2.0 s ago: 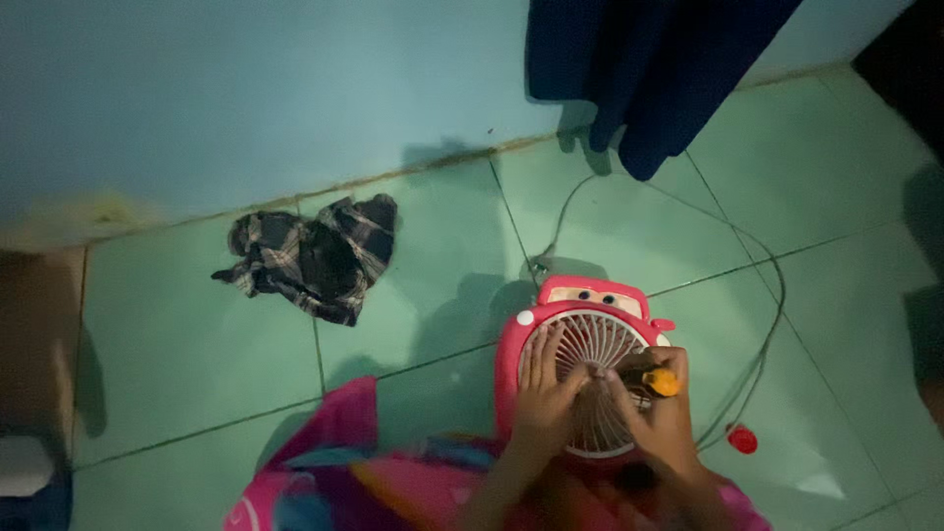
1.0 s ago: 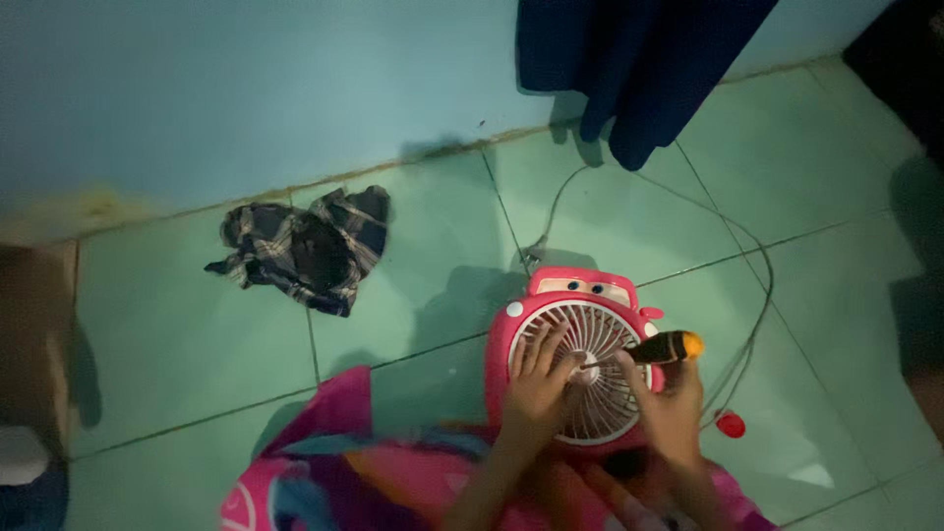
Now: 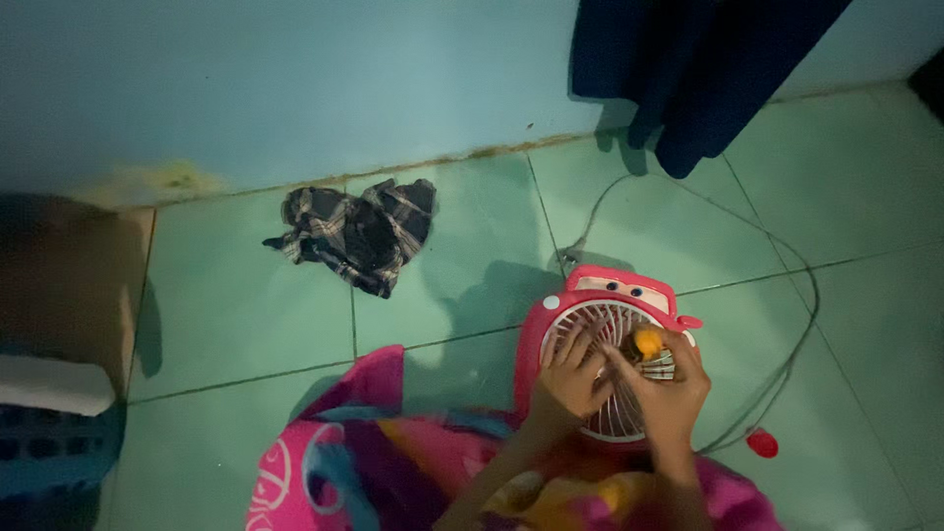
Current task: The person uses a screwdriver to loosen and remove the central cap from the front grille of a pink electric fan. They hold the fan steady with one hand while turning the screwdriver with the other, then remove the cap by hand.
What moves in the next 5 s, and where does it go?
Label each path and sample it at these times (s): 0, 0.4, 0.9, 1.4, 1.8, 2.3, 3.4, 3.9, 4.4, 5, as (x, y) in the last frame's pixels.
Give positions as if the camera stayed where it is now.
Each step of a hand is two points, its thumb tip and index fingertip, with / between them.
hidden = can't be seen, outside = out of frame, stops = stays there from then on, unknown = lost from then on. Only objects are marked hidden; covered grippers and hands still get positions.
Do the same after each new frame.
black screwdriver with orange end cap: (637, 347) (648, 335) (651, 357) (647, 342) (646, 358) (641, 345) (644, 360) (640, 364) (645, 367) (654, 357)
left hand: (615, 375)/(605, 341) (610, 382)/(607, 348) (611, 376)/(605, 350) (606, 378)/(599, 353) (601, 376)/(613, 346) (601, 376)/(597, 352) (605, 377)/(605, 352) (601, 370)/(599, 347) (606, 377)/(603, 345) (589, 388)/(602, 347)
right hand: (612, 347)/(644, 331) (647, 346)/(652, 321) (620, 356)/(653, 335) (626, 358)/(642, 337) (627, 371)/(641, 344) (627, 363)/(647, 336) (670, 347)/(655, 345) (662, 345)/(651, 358) (657, 345)/(679, 348) (675, 350)/(691, 335)

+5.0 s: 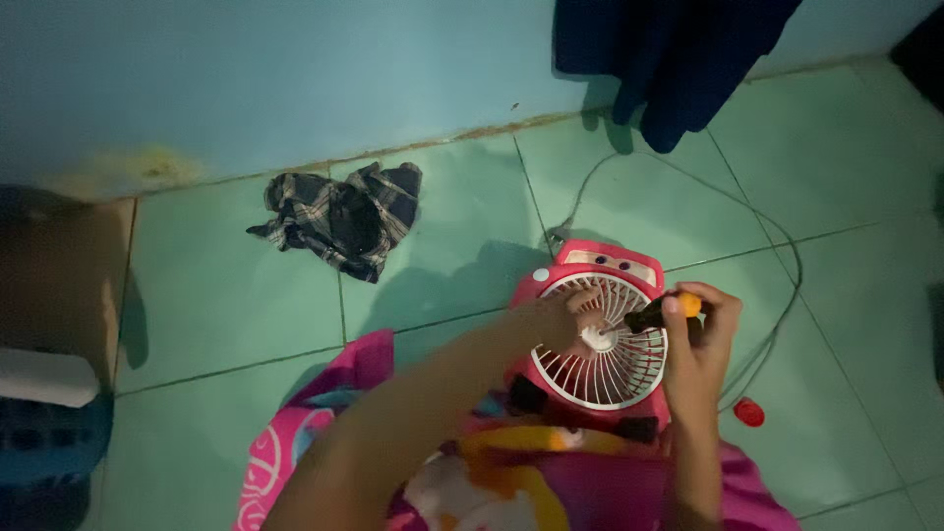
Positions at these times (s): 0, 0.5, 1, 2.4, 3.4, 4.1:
black screwdriver with orange end cap: (652, 316) (644, 317) (644, 317) (644, 327) (638, 318) (630, 294)
left hand: (585, 360)/(597, 322) (593, 356)/(597, 320) (601, 336)/(596, 308) (601, 341)/(603, 283) (598, 339)/(603, 297) (602, 334)/(604, 293)
right hand: (673, 307)/(687, 294) (647, 311)/(656, 298) (657, 305)/(661, 301) (688, 299)/(660, 297) (641, 313)/(659, 290) (635, 270)/(648, 266)

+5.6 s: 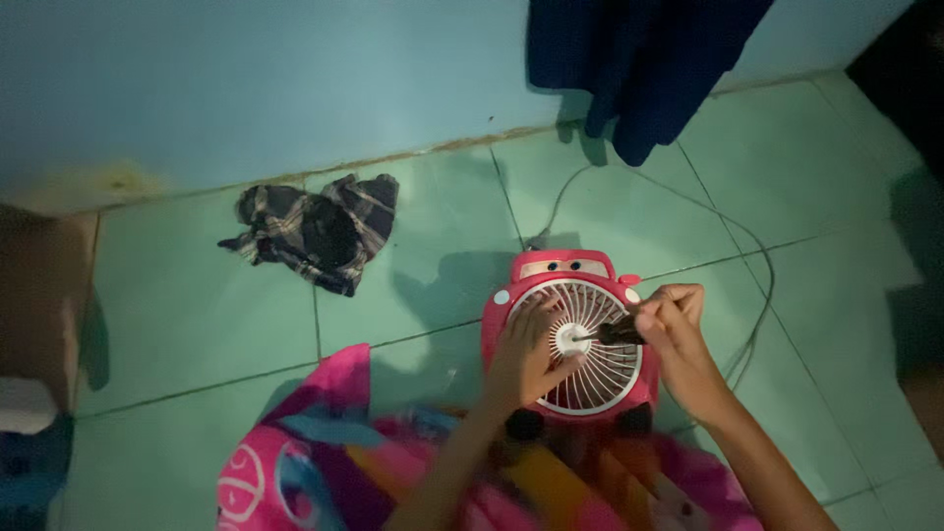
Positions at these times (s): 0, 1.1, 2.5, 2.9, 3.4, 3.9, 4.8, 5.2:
black screwdriver with orange end cap: (618, 332) (595, 337) (612, 332) (598, 331) (607, 330) stops
left hand: (582, 361)/(561, 315) (580, 356)/(568, 316) (570, 353)/(568, 338) (582, 357)/(570, 340) (587, 359)/(573, 344) stops
right hand: (640, 312)/(637, 312) (588, 330)/(591, 326) (633, 318)/(626, 314) (601, 340)/(610, 303) (605, 322)/(626, 313) (625, 328)/(653, 317) (612, 345)/(643, 303) (600, 354)/(620, 295)

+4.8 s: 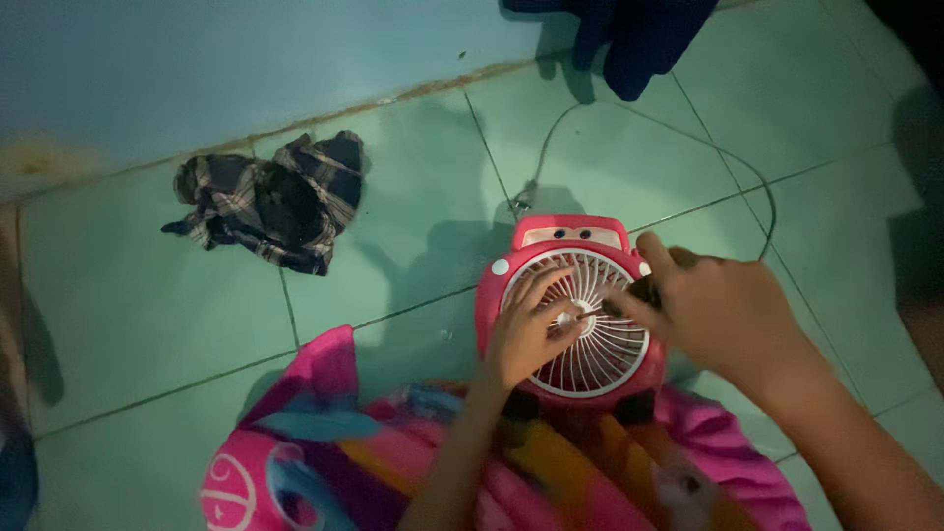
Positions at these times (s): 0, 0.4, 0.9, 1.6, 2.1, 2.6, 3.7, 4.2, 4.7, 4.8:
left hand: (585, 326)/(573, 313) (584, 325)/(573, 312) (582, 323)/(571, 309) (585, 326)/(582, 288) (588, 326)/(594, 291) (584, 323)/(578, 276) (581, 325)/(571, 280) (582, 326)/(566, 266) (583, 326)/(572, 277) (583, 327)/(572, 272)
right hand: (624, 312)/(657, 263) (612, 323)/(633, 255) (620, 303)/(630, 249) (615, 284)/(630, 255) (605, 306)/(609, 278) (608, 316)/(621, 274) (611, 313)/(601, 265) (618, 281)/(638, 270) (625, 318)/(629, 258) (637, 299)/(646, 254)

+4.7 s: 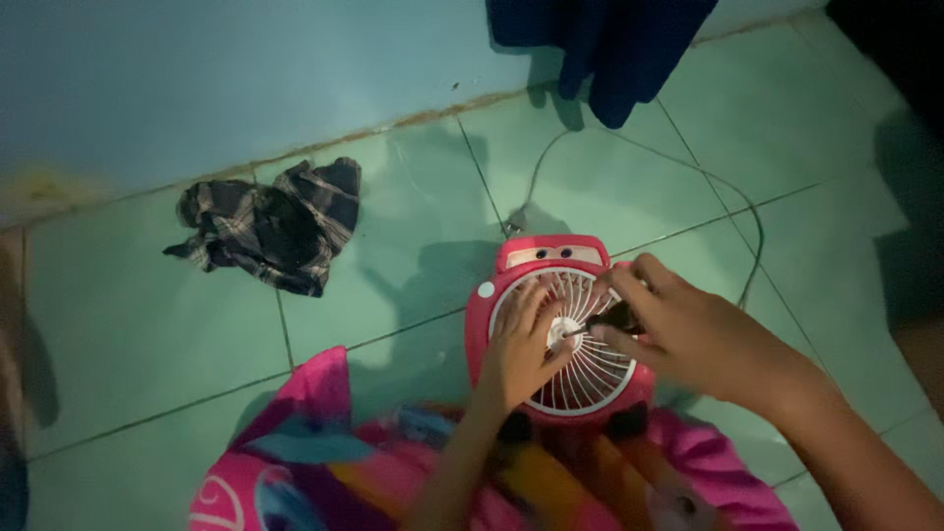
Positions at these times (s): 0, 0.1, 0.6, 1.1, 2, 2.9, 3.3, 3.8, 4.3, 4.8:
black screwdriver with orange end cap: (611, 319) (606, 323) (593, 334) (611, 323) (611, 316) (594, 333) (588, 330) (604, 322) (611, 320) (608, 307)
left hand: (573, 346)/(561, 298) (573, 347)/(561, 293) (574, 341)/(559, 313) (576, 349)/(569, 297) (576, 342)/(572, 294) (576, 346)/(570, 300) (578, 348)/(559, 291) (575, 346)/(567, 301) (574, 347)/(580, 301) (579, 350)/(571, 305)
right hand: (607, 337)/(612, 280) (619, 319)/(628, 276) (593, 359)/(560, 306) (618, 286)/(631, 265) (603, 309)/(620, 273) (588, 356)/(569, 297) (585, 308)/(573, 290) (613, 302)/(611, 272) (605, 334)/(636, 294) (639, 304)/(627, 289)

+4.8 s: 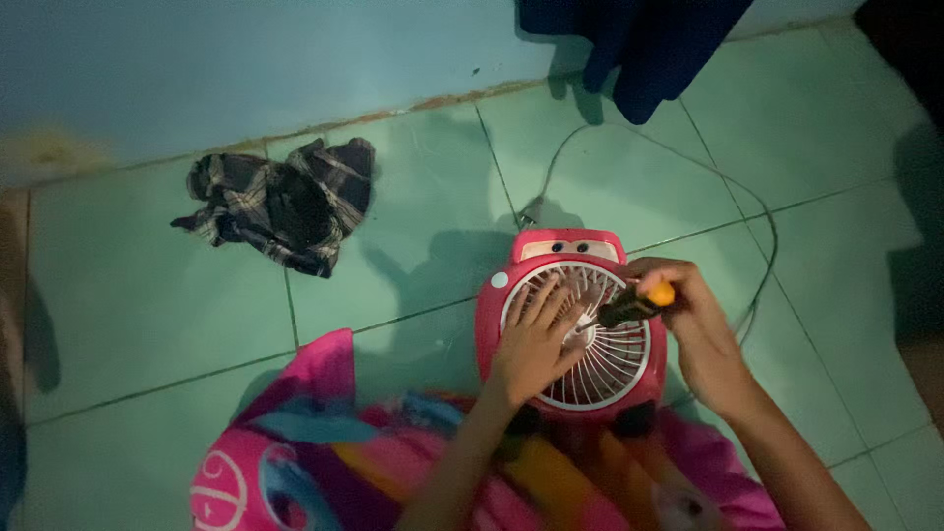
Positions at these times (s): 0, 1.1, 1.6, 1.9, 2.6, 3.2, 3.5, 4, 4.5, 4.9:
black screwdriver with orange end cap: (625, 307) (615, 315) (618, 309) (637, 330) (635, 317) (624, 320) (642, 313) (641, 324) (652, 322) (656, 336)
left hand: (587, 348)/(581, 302) (586, 345)/(581, 291) (585, 345)/(579, 294) (581, 339)/(567, 321) (583, 336)/(570, 320) (584, 339)/(570, 325) (590, 347)/(582, 312) (585, 332)/(581, 313) (587, 340)/(581, 317) (584, 342)/(576, 326)
right hand: (657, 306)/(646, 290) (617, 334)/(628, 295) (622, 316)/(617, 290) (604, 339)/(616, 321) (603, 322)/(612, 308) (594, 333)/(608, 325) (613, 314)/(614, 321) (605, 320)/(611, 333) (615, 316)/(617, 325) (610, 342)/(616, 326)

